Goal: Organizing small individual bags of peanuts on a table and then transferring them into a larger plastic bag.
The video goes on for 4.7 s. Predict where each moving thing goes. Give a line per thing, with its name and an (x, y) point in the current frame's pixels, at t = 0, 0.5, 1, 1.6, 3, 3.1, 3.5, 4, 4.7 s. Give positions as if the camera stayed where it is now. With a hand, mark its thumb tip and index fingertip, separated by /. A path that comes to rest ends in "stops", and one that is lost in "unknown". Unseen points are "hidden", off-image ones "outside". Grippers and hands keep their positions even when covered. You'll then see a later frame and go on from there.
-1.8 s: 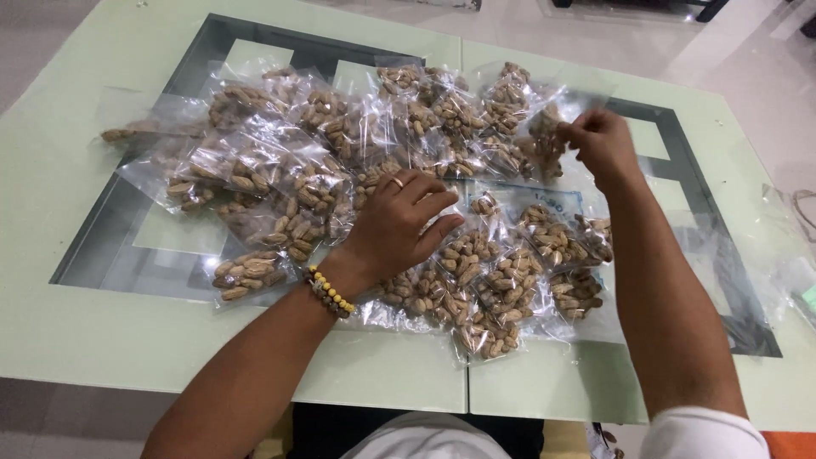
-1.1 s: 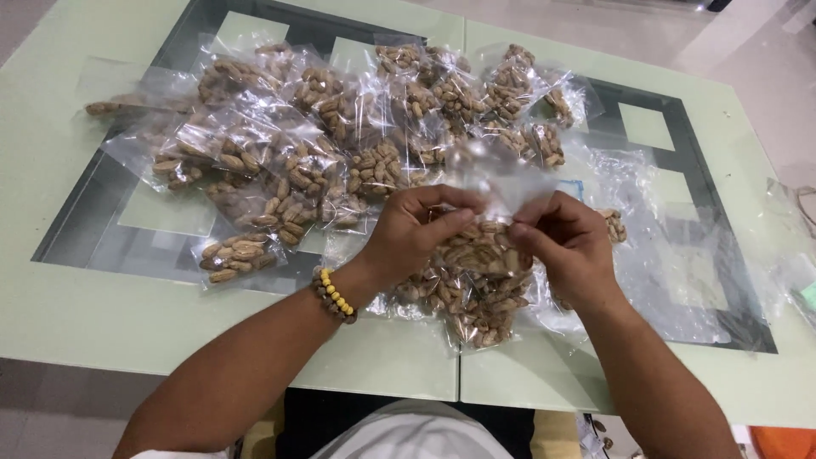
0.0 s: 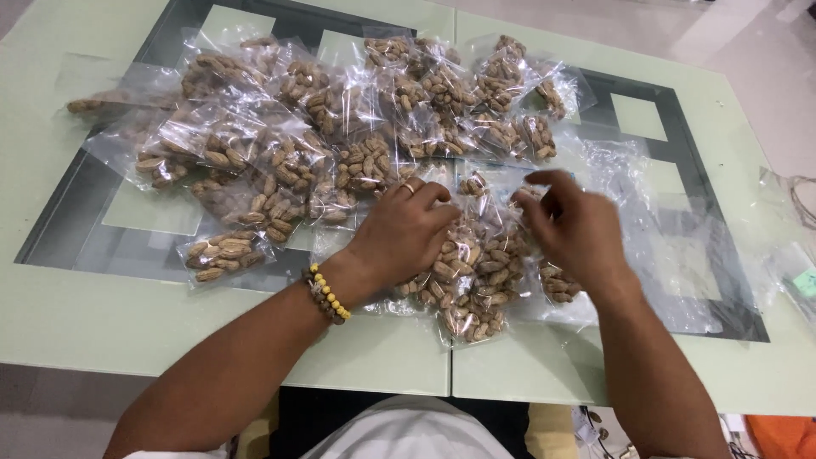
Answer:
small clear bag of peanuts: (495, 133) (490, 134) (556, 135) hidden hidden hidden hidden hidden hidden
small clear bag of peanuts: (363, 163) (363, 163) (363, 163) (380, 174) (432, 191) (444, 200) (447, 222) (452, 200) (535, 220)
left hand: (448, 225)/(454, 217) (448, 217)/(446, 212) (439, 178)/(431, 124) (365, 143)/(332, 105) (445, 211)/(447, 188) (437, 209)/(439, 195) (434, 196)/(446, 176) (443, 184)/(431, 200) (400, 193)/(385, 162)
right hand: (514, 202)/(525, 185) (488, 157)/(495, 138) (605, 151)/(603, 130) (509, 218)/(500, 207) (451, 200)/(454, 189) (443, 203)/(442, 192) (465, 176)/(458, 180) (471, 201)/(455, 184) (573, 191)/(573, 174)

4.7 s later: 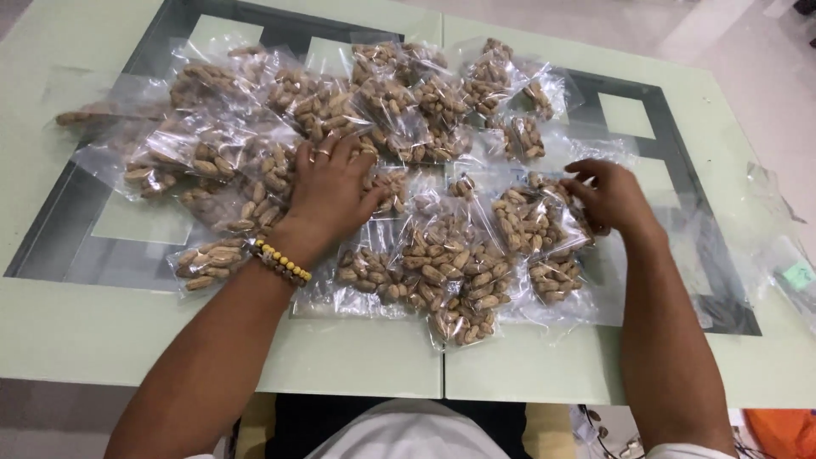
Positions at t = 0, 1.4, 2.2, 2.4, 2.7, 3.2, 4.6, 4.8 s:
small clear bag of peanuts: (386, 191) (448, 237) (470, 229) (463, 218) (426, 235) (437, 268) stops
small clear bag of peanuts: hidden hidden hidden hidden hidden (359, 158) (424, 209) (435, 207)
left hand: (389, 196)/(374, 165) (453, 246)/(454, 181) (459, 300)/(478, 197) (459, 232)/(449, 220) (426, 213)/(421, 203) (396, 209)/(387, 192) (411, 181)/(404, 179) (422, 211)/(427, 159)
right hand: (563, 189)/(563, 172) (475, 212)/(474, 207) (482, 210)/(491, 199) (513, 220)/(467, 204) (470, 229)/(463, 188) (485, 165)/(476, 152) (449, 186)/(450, 181) (463, 178)/(455, 177)

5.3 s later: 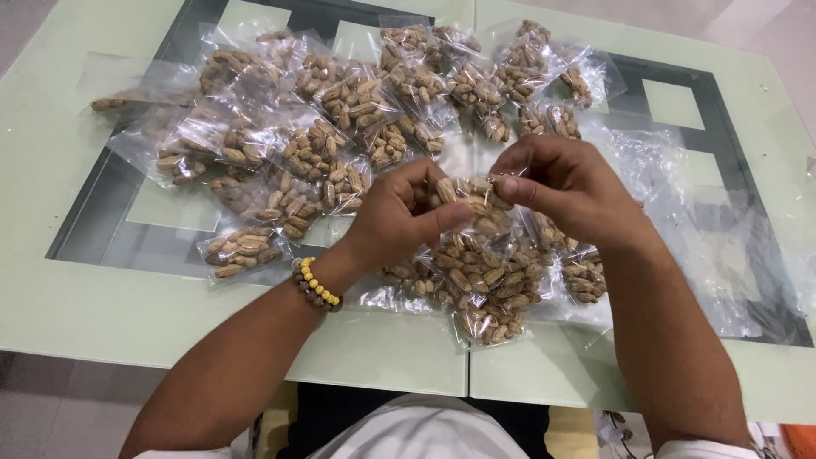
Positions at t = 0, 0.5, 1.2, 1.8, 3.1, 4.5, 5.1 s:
small clear bag of peanuts: (469, 201) (398, 233) stops
small clear bag of peanuts: hidden hidden (233, 112) (443, 246) (459, 193) (429, 213) (429, 213)
small clear bag of peanuts: (356, 102) (356, 102) (356, 102) (356, 102) (356, 102) (355, 108) (443, 148)
left hand: (468, 212)/(453, 207) (352, 146)/(327, 123) (258, 97)/(223, 77) (419, 158)/(395, 100) (447, 182)/(446, 161) (369, 144)/(364, 102) (440, 176)/(446, 166)
right hand: (497, 184)/(486, 169) (497, 211)/(489, 186) (518, 180)/(523, 164) (463, 215)/(451, 214) (477, 188)/(475, 154) (527, 135)/(496, 148) (473, 179)/(462, 158)

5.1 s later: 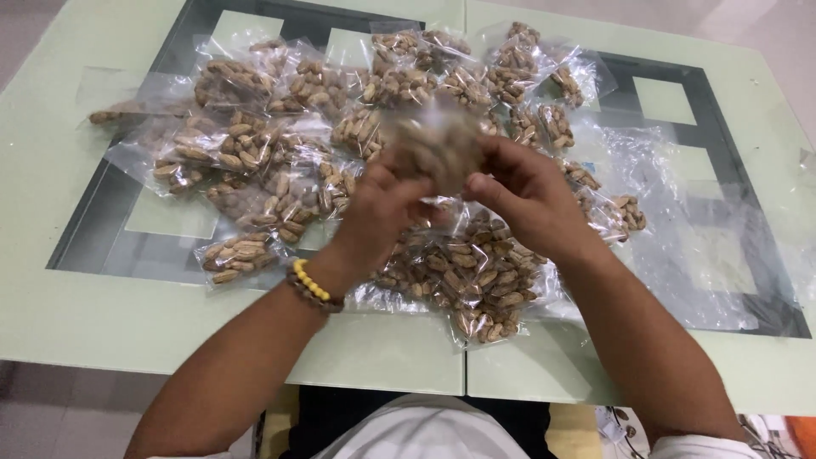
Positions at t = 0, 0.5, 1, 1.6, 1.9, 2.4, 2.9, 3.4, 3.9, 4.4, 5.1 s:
small clear bag of peanuts: (433, 150) (460, 176) (429, 171) (448, 214) (467, 191) (582, 225) (559, 231) (559, 231) hidden hidden hidden
small clear bag of peanuts: (337, 186) (337, 186) (337, 186) (337, 186) (337, 186) (337, 186) (337, 186) (365, 185) (447, 192) (455, 174) (556, 240)
small clear bag of peanuts: hidden hidden hidden hidden hidden hidden hidden hidden (245, 144) (245, 144) (261, 143)
left hand: (433, 177)/(438, 168) (423, 196)/(422, 108) (419, 166)/(422, 130) (428, 168)/(431, 165) (450, 195)/(458, 166) (376, 139)/(373, 132) (320, 163)/(271, 188) (350, 151)/(348, 149) (437, 189)/(369, 77) (413, 163)/(453, 153) (344, 168)/(322, 153)
right hand: (465, 180)/(454, 159) (497, 162)/(510, 91) (477, 170)/(481, 129) (458, 274)/(444, 180) (491, 201)/(476, 176) (589, 188)/(563, 194) (534, 177)/(531, 169) (527, 170)/(524, 151) (473, 169)/(464, 167) (471, 191)/(474, 189) (527, 209)/(509, 191)

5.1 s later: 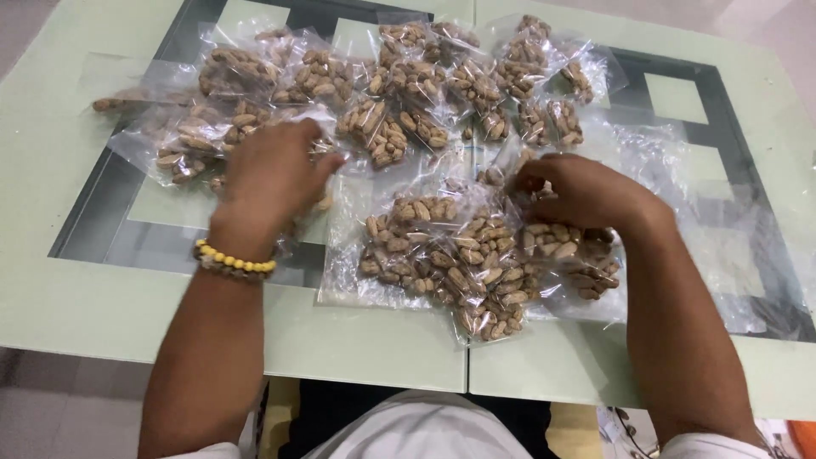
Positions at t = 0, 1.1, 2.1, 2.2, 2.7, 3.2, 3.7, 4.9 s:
small clear bag of peanuts: (261, 134) (357, 155) (565, 243) (565, 243) (565, 243) (565, 243) hidden hidden
small clear bag of peanuts: (225, 252) (225, 252) (252, 262) (239, 266) (303, 261) (569, 159) hidden hidden
left hand: (345, 161)/(323, 145) (329, 135)/(330, 134) (264, 247)/(235, 205) (269, 267)/(205, 219) (337, 291)/(247, 198) (411, 177)/(400, 147) (317, 179)/(294, 166) (447, 263)/(444, 264)
right hand: (531, 206)/(514, 187) (489, 181)/(490, 149) (535, 165)/(525, 149) (533, 164)/(522, 151) (529, 217)/(510, 178) (586, 128)/(573, 89) (484, 133)/(480, 130) (510, 239)/(510, 231)

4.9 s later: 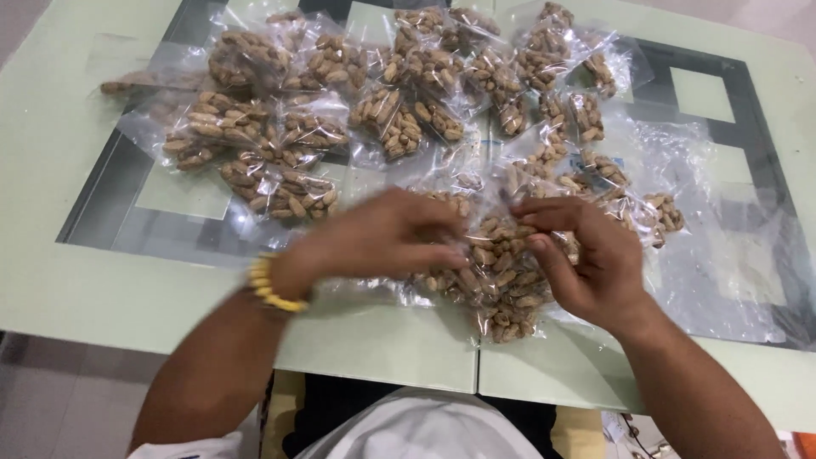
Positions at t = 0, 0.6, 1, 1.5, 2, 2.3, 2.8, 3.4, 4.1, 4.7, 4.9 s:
small clear bag of peanuts: (301, 196) (310, 204) (222, 121) (412, 113) (514, 142) (546, 304) (506, 252) (502, 260) (516, 225) (504, 192) (519, 198)
left hand: (462, 260)/(459, 261) (290, 234)/(305, 191) (183, 133)/(195, 121) (396, 140)/(406, 105) (440, 134)/(414, 59) (525, 253)/(550, 184) (492, 219)/(508, 209) (498, 213)/(491, 199) (511, 246)/(532, 170) (449, 174)/(461, 170) (493, 257)/(499, 116)
right hand: (529, 238)/(529, 229) (554, 221)/(558, 217) (581, 202)/(564, 196) (577, 117)/(550, 112) (583, 125)/(595, 162) (533, 280)/(569, 271) (605, 152)/(598, 143) (518, 216)/(526, 186) (587, 170)/(583, 155) (535, 168)/(509, 154) (551, 148)/(536, 153)

